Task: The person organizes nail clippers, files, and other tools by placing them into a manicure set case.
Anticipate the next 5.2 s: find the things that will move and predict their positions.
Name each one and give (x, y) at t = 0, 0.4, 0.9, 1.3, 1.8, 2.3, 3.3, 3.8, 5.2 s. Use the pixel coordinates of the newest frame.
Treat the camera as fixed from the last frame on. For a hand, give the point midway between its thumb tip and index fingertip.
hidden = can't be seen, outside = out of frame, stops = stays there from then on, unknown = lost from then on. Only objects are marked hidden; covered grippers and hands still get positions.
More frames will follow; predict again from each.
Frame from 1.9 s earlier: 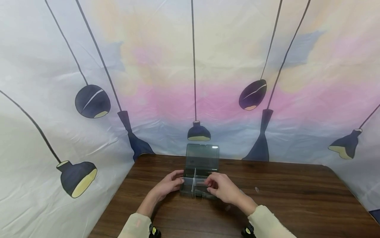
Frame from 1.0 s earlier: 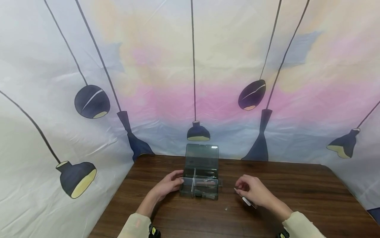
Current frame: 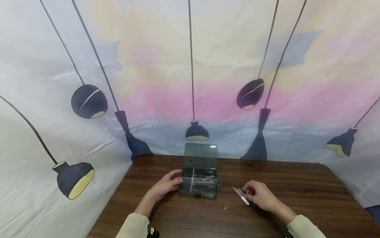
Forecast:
small flat metal manicure tool: (242, 192) (241, 193) (241, 194) (242, 194) (243, 195) (237, 191) (204, 180) (200, 181) (200, 181)
right hand: (240, 194) (239, 194) (240, 195) (242, 197) (243, 197) (237, 193) (205, 184) (197, 184) (199, 188)

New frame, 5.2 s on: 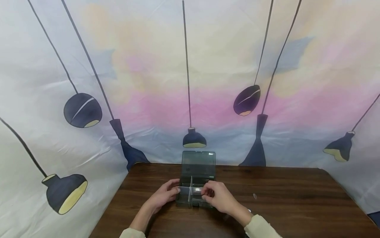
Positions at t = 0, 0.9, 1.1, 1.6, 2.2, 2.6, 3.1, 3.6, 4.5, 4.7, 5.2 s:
pointed nail file with white handle: (240, 206) (240, 206) (240, 206) (239, 205) (238, 205) (239, 206) (239, 207) (230, 201) (203, 190) (201, 190) (200, 193)
right hand: (198, 197) (231, 201) (235, 204) (237, 211) (238, 209) (238, 209) (238, 209) (229, 203) (202, 194) (199, 195) (198, 196)

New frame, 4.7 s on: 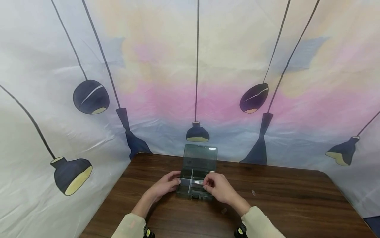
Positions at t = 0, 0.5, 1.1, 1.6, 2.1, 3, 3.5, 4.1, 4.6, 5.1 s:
pointed nail file with white handle: (201, 183) (200, 186) (200, 191) (203, 194) stops
small clear plastic cap: (254, 193) (254, 193) (254, 193) (254, 193) (253, 193) (253, 193) (253, 192) (233, 186) (214, 182) (196, 182)
right hand: (199, 188) (198, 189) (198, 189) (210, 190) (236, 188) (250, 193) (250, 193) (229, 187) (209, 184) (191, 183)

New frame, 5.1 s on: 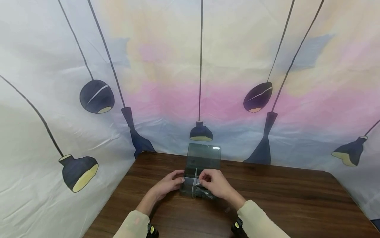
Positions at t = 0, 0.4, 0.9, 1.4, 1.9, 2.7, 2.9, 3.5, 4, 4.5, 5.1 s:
small clear plastic cap: (200, 180) (194, 180) (189, 179) (187, 181) (187, 182) hidden hidden hidden hidden hidden hidden
right hand: (195, 182) (189, 181) (184, 180) (182, 182) (182, 184) (190, 190) (201, 192) (224, 201) (221, 209) stops

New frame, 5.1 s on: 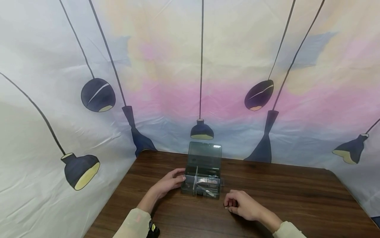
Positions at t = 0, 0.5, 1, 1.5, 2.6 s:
small clear plastic cap: (226, 208) (226, 207) (215, 199) (196, 185) (187, 182)
right hand: (222, 209) (223, 208) (210, 201) (191, 186) (182, 184)

